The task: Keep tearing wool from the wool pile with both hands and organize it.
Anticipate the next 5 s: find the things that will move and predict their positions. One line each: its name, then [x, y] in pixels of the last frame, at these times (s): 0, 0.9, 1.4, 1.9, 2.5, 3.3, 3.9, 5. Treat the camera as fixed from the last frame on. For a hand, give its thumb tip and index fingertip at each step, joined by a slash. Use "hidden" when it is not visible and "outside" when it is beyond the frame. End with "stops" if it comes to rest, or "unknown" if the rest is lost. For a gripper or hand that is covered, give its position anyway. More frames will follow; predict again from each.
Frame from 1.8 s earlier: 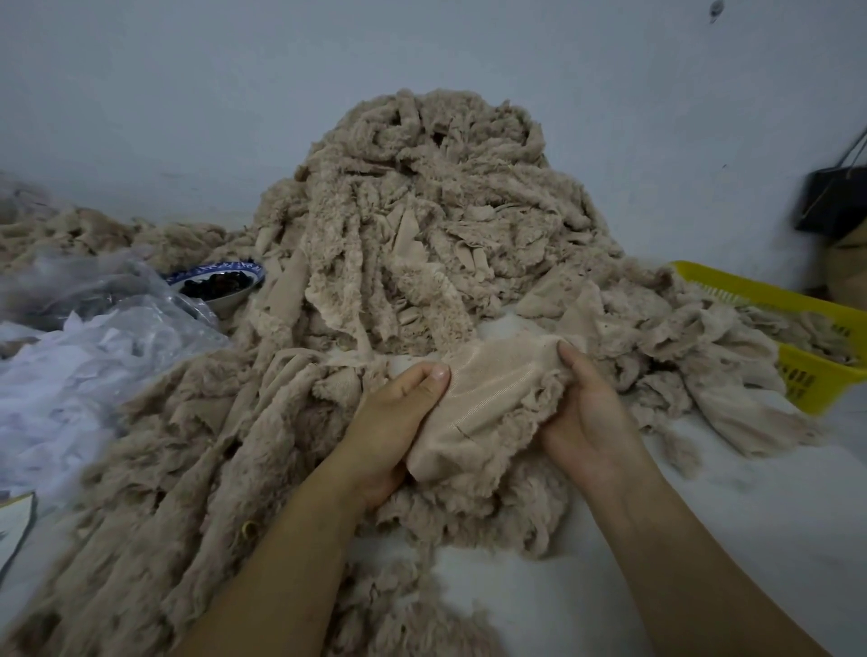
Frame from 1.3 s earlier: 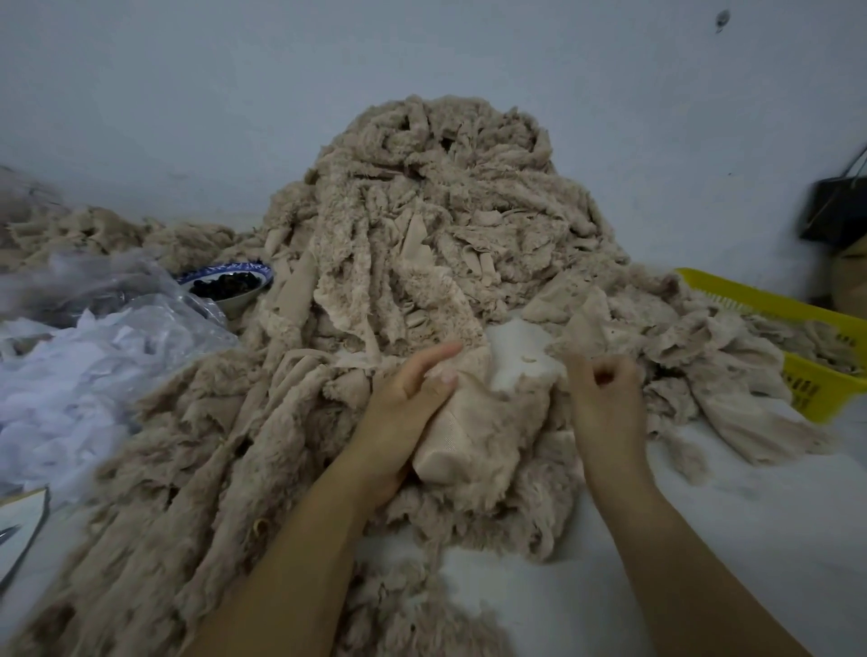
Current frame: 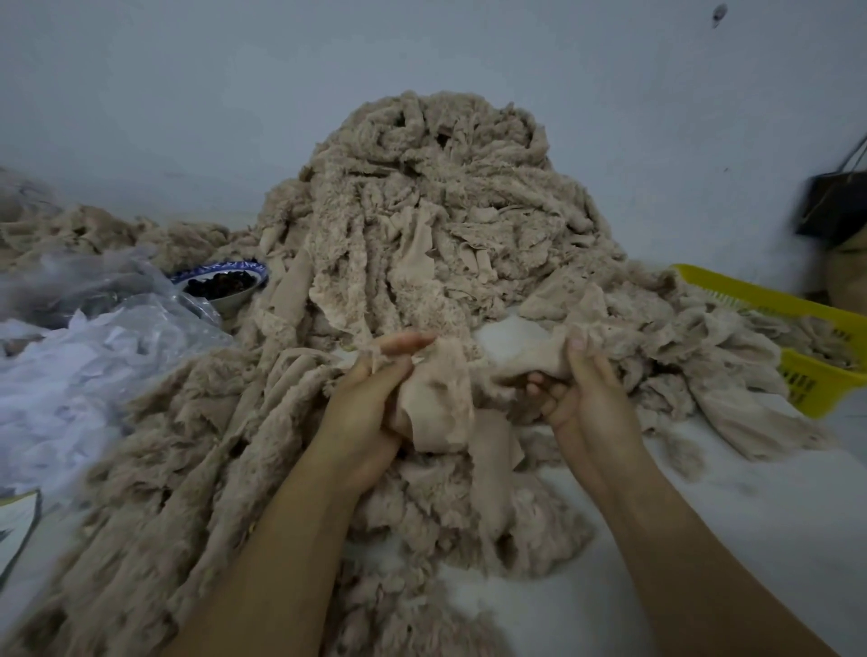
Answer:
beige fleece piece: [467, 386] [443, 378] [433, 393] [487, 380] [681, 356] stops
beige fleece piece: hidden hidden hidden hidden [494, 457] [486, 372] [495, 392] [473, 399]
left hand: [409, 359]/[423, 342] [307, 324]/[351, 305] [404, 346]/[433, 339] [453, 365]/[490, 373] [467, 407]/[456, 367] [323, 361]/[326, 328] [369, 334]/[400, 346] [441, 396]/[458, 392]
right hand: [572, 334]/[552, 332] [572, 382]/[559, 370] [435, 419]/[440, 404] [475, 390]/[470, 369] [460, 402]/[459, 414] [564, 340]/[531, 351] [547, 347]/[536, 362] [549, 344]/[537, 335]

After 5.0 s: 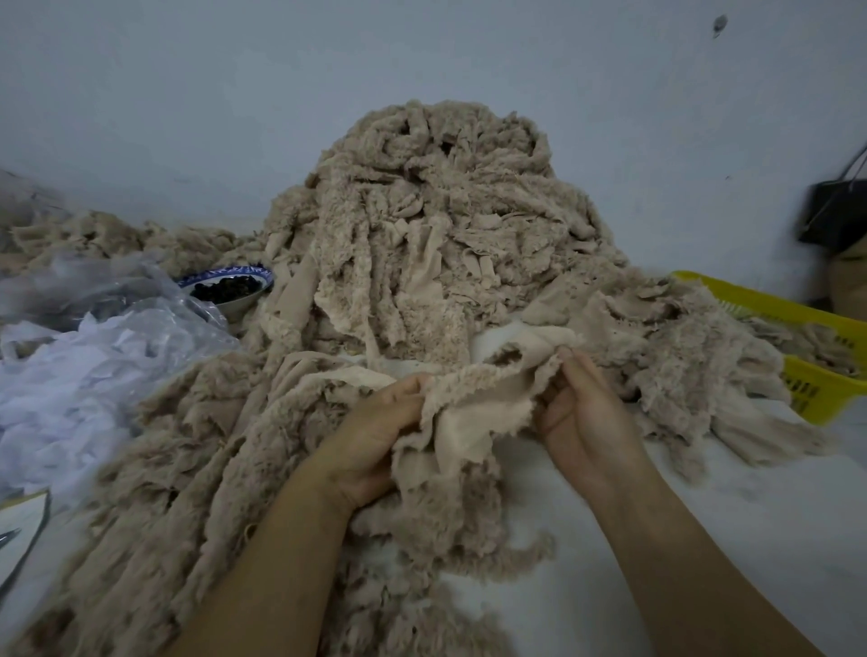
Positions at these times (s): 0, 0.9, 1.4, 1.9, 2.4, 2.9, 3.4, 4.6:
beige fleece piece: [477, 404] [472, 411] [479, 406] [476, 384] [571, 363] [626, 309] stops
beige fleece piece: hidden hidden hidden hidden hidden [468, 408] [493, 410] [449, 388]
left hand: [445, 400]/[462, 396] [443, 377]/[470, 374] [463, 360]/[455, 331] [443, 364]/[457, 379] [417, 365]/[423, 396] [481, 431]/[523, 418] [470, 406]/[422, 440] [383, 343]/[394, 380]
right hand: [552, 350]/[540, 341] [528, 350]/[519, 385] [511, 358]/[499, 375] [498, 366]/[497, 373] [598, 333]/[575, 341] [476, 387]/[452, 398] [588, 346]/[555, 357] [500, 380]/[483, 385]

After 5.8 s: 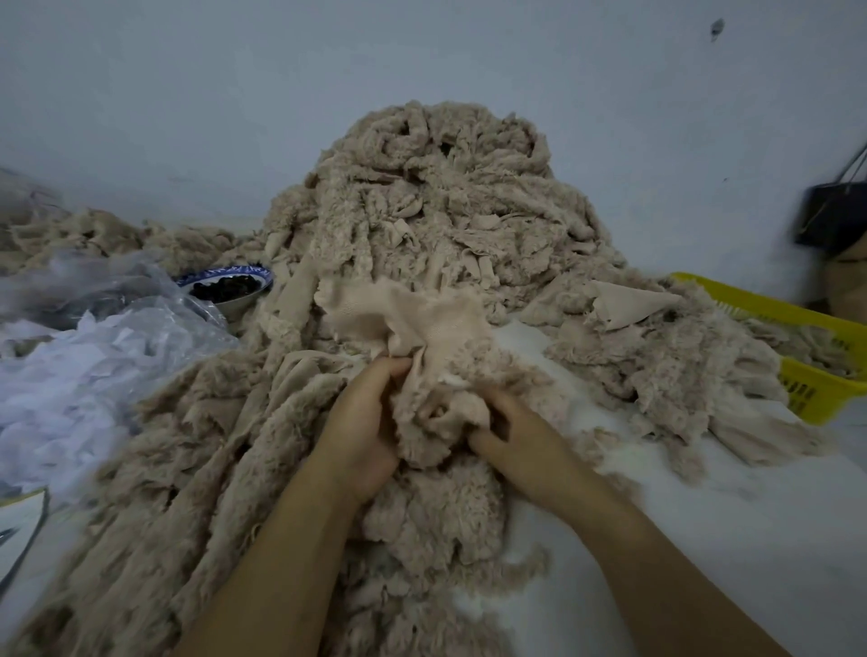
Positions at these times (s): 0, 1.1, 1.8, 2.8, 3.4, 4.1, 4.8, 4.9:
beige fleece piece: [431, 366] [411, 403] [501, 456] [466, 370] [471, 374] [459, 384] [414, 395] [409, 396]
left hand: [419, 361]/[433, 375] [373, 368]/[402, 363] [526, 458]/[520, 426] [428, 383]/[470, 364] [405, 386]/[408, 339] [430, 353]/[448, 363] [345, 327]/[400, 334] [325, 330]/[379, 330]
right hand: [457, 430]/[448, 399] [502, 384]/[482, 411] [533, 358]/[499, 340] [494, 364]/[474, 371] [531, 352]/[519, 338] [478, 402]/[477, 398] [439, 435]/[455, 446] [455, 441]/[465, 443]

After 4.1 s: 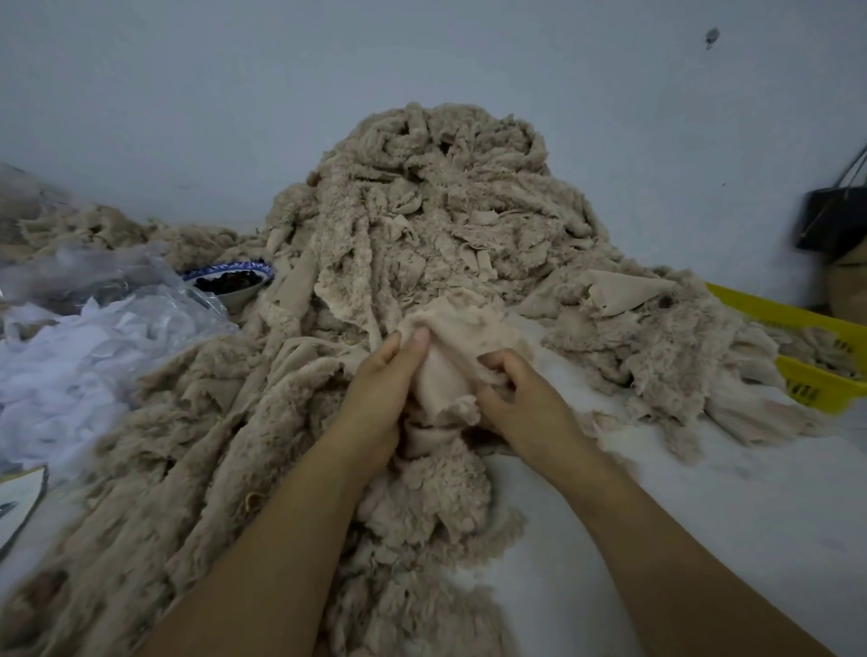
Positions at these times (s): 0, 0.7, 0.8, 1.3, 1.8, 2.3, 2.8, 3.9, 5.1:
beige fleece piece: [454, 363] [410, 374] [405, 375] [455, 357] [462, 343] [440, 379] [390, 371] [393, 366] [475, 370]
left hand: [425, 332]/[443, 343] [341, 307]/[396, 315] [321, 310]/[375, 311] [393, 308]/[437, 342] [402, 320]/[428, 328] [395, 322]/[426, 334] [318, 326]/[362, 310] [335, 318]/[370, 317] [454, 343]/[462, 380]
right hand: [473, 381]/[472, 376] [434, 413]/[450, 424] [451, 422]/[460, 422] [528, 340]/[515, 343] [486, 356]/[498, 376] [519, 333]/[489, 334] [453, 403]/[461, 405] [464, 371]/[473, 381] [531, 335]/[491, 320]

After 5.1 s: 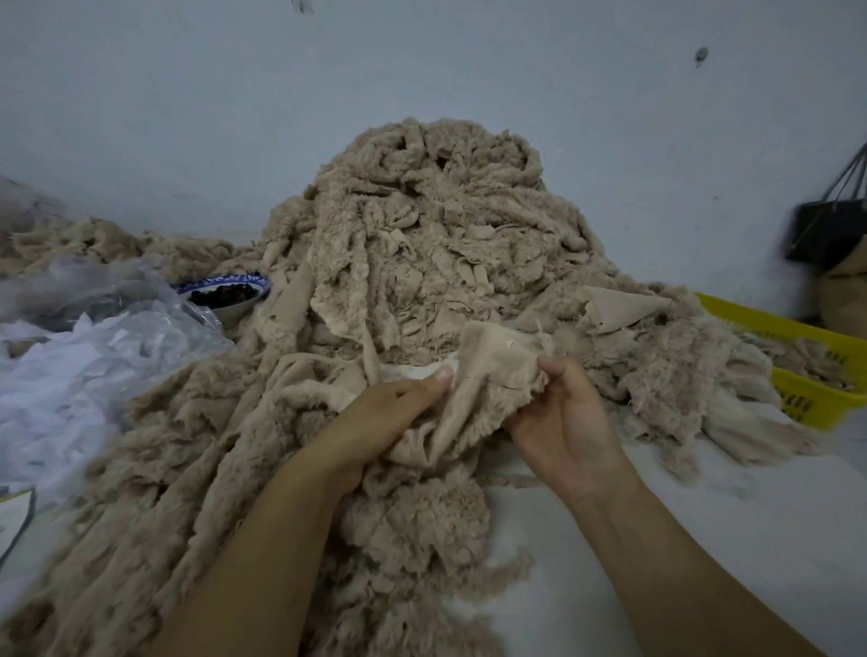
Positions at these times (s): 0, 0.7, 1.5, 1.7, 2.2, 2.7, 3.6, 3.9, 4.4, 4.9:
beige fleece piece: [474, 393] [467, 426] [484, 417] [445, 414] [459, 396] [476, 372] [642, 330] stops
beige fleece piece: hidden hidden hidden hidden hidden hidden [452, 390] [488, 382] [510, 356] [424, 385]
left hand: [453, 367]/[461, 402] [489, 410]/[489, 418] [467, 411]/[480, 431] [394, 350]/[408, 363] [450, 373]/[449, 397] [372, 343]/[385, 352] [441, 360]/[443, 337] [429, 356]/[432, 374] [421, 378]/[419, 367] [354, 326]/[369, 313]
right hand: [531, 357]/[490, 341] [476, 371]/[456, 390] [560, 369]/[542, 362] [518, 355]/[497, 357] [439, 390]/[429, 363] [552, 353]/[551, 351] [428, 390]/[426, 376] [550, 343]/[528, 335] [583, 340]/[560, 324] [551, 336]/[509, 344]

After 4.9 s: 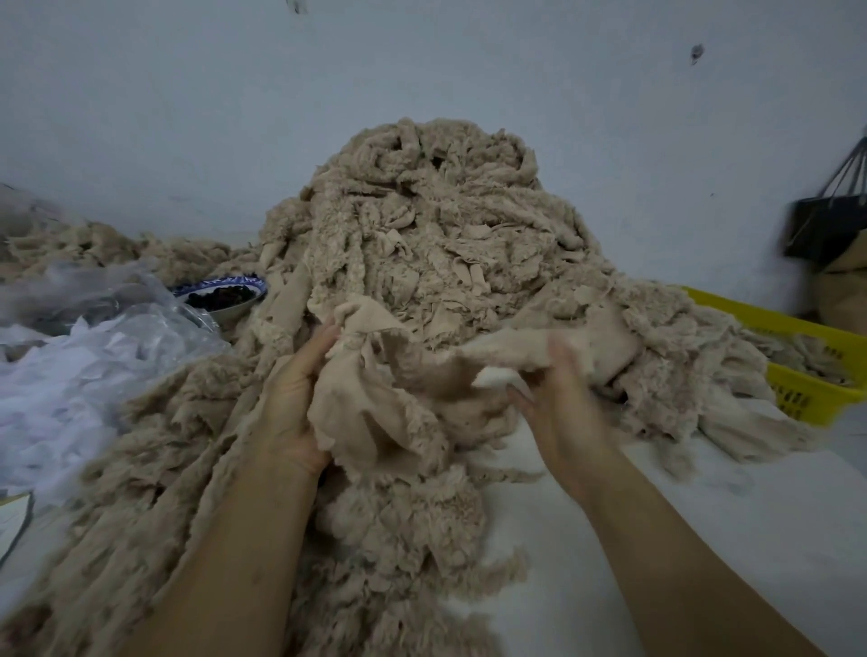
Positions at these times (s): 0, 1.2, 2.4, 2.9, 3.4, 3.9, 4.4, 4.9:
beige fleece piece: [420, 386] [490, 398] [488, 394] [479, 387] [473, 382] [464, 398] [508, 410] [479, 407]
left hand: [349, 329]/[365, 315] [458, 407]/[442, 421] [423, 352]/[416, 399] [466, 379]/[458, 404] [437, 387]/[424, 380] [410, 347]/[438, 367] [483, 382]/[471, 396] [472, 392]/[476, 406]
right hand: [547, 336]/[506, 344] [550, 354]/[536, 351] [532, 352]/[528, 344] [514, 355]/[503, 356] [524, 356]/[526, 358] [514, 364]/[517, 357] [516, 350]/[485, 380] [506, 351]/[451, 391]

